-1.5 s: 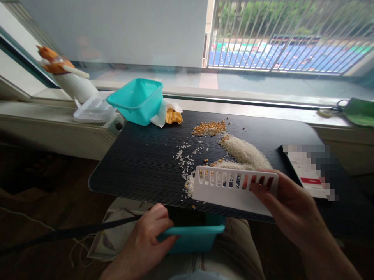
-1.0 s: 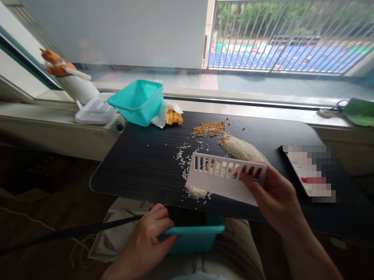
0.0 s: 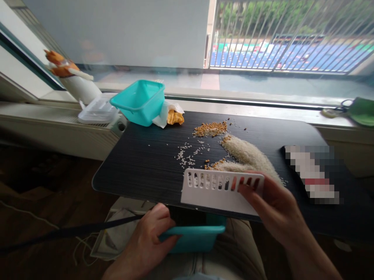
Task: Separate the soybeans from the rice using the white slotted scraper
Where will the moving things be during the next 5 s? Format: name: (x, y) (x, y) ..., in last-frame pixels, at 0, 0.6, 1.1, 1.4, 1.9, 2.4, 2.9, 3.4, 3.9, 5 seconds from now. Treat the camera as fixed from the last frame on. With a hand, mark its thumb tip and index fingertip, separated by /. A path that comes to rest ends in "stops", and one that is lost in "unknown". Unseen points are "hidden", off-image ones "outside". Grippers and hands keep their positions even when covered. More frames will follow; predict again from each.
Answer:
white slotted scraper: (222, 191) (271, 190) (238, 216) (210, 223) (237, 217) (273, 201) (286, 184) (285, 191) (288, 193) (267, 185)
teal plastic tub: (192, 232) (209, 235) (204, 235) (200, 241) (207, 237) (209, 233) (214, 238) (216, 239) (216, 239) (213, 238)
left hand: (170, 229)/(173, 239) (187, 235)/(186, 245) (192, 236)/(186, 239) (197, 238)/(201, 238) (191, 234)/(189, 245) (189, 231)/(189, 243) (193, 235)/(192, 248) (195, 236)/(195, 246) (194, 236)/(195, 247) (190, 234)/(192, 245)
right hand: (237, 184)/(236, 182) (291, 193)/(289, 191) (259, 234)/(256, 226) (228, 248)/(222, 235) (259, 245)/(249, 231) (287, 220)/(288, 210) (301, 197)/(305, 189) (303, 203)/(303, 195) (309, 204)/(308, 197) (290, 190)/(284, 185)

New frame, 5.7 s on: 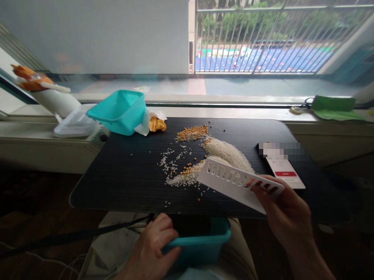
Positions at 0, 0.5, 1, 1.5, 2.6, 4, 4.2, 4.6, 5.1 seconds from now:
white slotted scraper: (238, 183) (240, 180) (237, 182) (234, 188) (211, 203) (250, 179) (252, 184) (256, 213) (247, 185)
right hand: (255, 186)/(253, 182) (254, 180)/(252, 177) (252, 181)/(253, 177) (250, 186)/(250, 183) (226, 205)/(222, 202) (261, 180)/(263, 176) (267, 185)/(267, 180) (275, 213)/(271, 207) (263, 186)/(262, 180)

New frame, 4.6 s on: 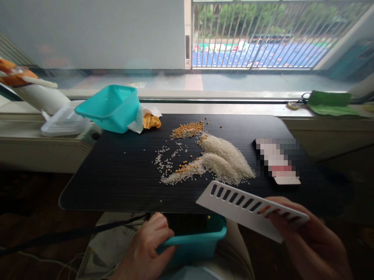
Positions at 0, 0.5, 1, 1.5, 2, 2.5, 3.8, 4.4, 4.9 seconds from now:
white slotted scraper: (251, 210) (243, 182) (222, 220) (235, 172) (230, 174) (240, 183) (236, 190) (213, 173) (215, 161)
right hand: (270, 210)/(266, 204) (258, 183)/(257, 177) (244, 223)/(237, 221) (247, 172)/(250, 167) (244, 173)/(244, 169) (254, 184)/(253, 180) (254, 187)/(253, 183) (227, 169)/(228, 166) (225, 156)/(226, 155)

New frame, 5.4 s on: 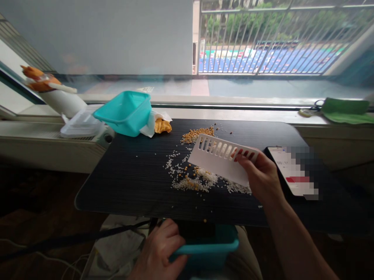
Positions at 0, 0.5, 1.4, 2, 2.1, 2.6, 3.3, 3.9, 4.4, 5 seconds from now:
white slotted scraper: (223, 159) (215, 163) (246, 206) (254, 212) (250, 211) (246, 210) (232, 204) (242, 189) (232, 199) (231, 187)
teal plastic tub: (204, 248) (204, 248) (204, 246) (204, 246) (203, 246) (205, 247) (199, 244) (199, 244) (197, 245) (192, 244)
left hand: (180, 248)/(181, 257) (180, 249)/(182, 258) (179, 247)/(182, 258) (180, 244)/(183, 258) (180, 245)/(183, 257) (178, 247)/(181, 258) (172, 247)/(176, 257) (174, 246)/(177, 256) (171, 246)/(176, 258) (169, 243)/(172, 255)
right hand: (237, 155)/(235, 154) (227, 155)/(223, 157) (266, 199)/(261, 197) (276, 205)/(270, 201) (273, 205)/(268, 202) (266, 200)/(261, 198) (252, 193)/(248, 190) (257, 185)/(256, 183) (249, 193)/(245, 190) (245, 183)/(245, 180)

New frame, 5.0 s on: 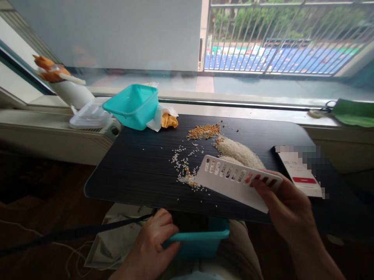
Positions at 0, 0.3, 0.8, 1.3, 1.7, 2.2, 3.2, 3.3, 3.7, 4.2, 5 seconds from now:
white slotted scraper: (237, 182) (237, 184) (235, 184) (235, 184) (222, 185) (243, 192) (238, 178) (239, 179) (232, 180) (236, 187) (161, 182)
teal plastic tub: (195, 236) (195, 235) (195, 235) (195, 234) (192, 234) (193, 235) (200, 237) (200, 236) (197, 236) (190, 233) (147, 230)
left hand: (173, 233)/(176, 245) (172, 235)/(175, 244) (173, 234)/(177, 245) (174, 234)/(176, 245) (171, 234)/(173, 245) (172, 235)/(174, 245) (177, 235)/(180, 245) (177, 235)/(181, 246) (175, 234)/(179, 246) (170, 231)/(172, 243) (129, 232)/(131, 241)
right hand: (253, 179)/(251, 176) (253, 180)/(251, 177) (251, 181)/(250, 178) (252, 179)/(250, 175) (237, 179)/(235, 178) (261, 188)/(259, 183) (254, 169)/(252, 167) (256, 171)/(254, 169) (249, 172)/(247, 171) (253, 178)/(251, 177) (174, 180)/(174, 180)

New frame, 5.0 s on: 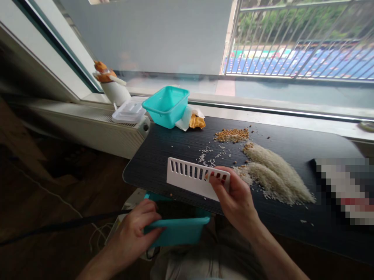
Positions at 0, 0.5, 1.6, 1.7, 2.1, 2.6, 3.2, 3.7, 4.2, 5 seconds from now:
white slotted scraper: (197, 178) (274, 200) (263, 174) (255, 167) (253, 173) (256, 180) (261, 183) (258, 182) (270, 195) (248, 174)
teal plastic tub: (175, 222) (207, 238) (222, 242) (222, 242) (222, 240) (222, 241) (222, 241) (218, 240) (218, 238) (211, 234)
left hand: (159, 220)/(161, 229) (183, 234)/(187, 246) (196, 236)/(199, 246) (196, 236)/(199, 246) (197, 234)/(200, 244) (198, 233)/(200, 245) (195, 234)/(199, 245) (193, 234)/(197, 245) (194, 232)/(198, 242) (190, 228)/(192, 239)
right hand: (211, 178)/(209, 178) (299, 202)/(295, 198) (281, 171)/(280, 172) (271, 163)/(270, 162) (270, 165)/(267, 166) (275, 172)/(270, 172) (281, 175)/(276, 175) (275, 173)/(270, 173) (293, 187)/(285, 186) (264, 165)/(261, 164)

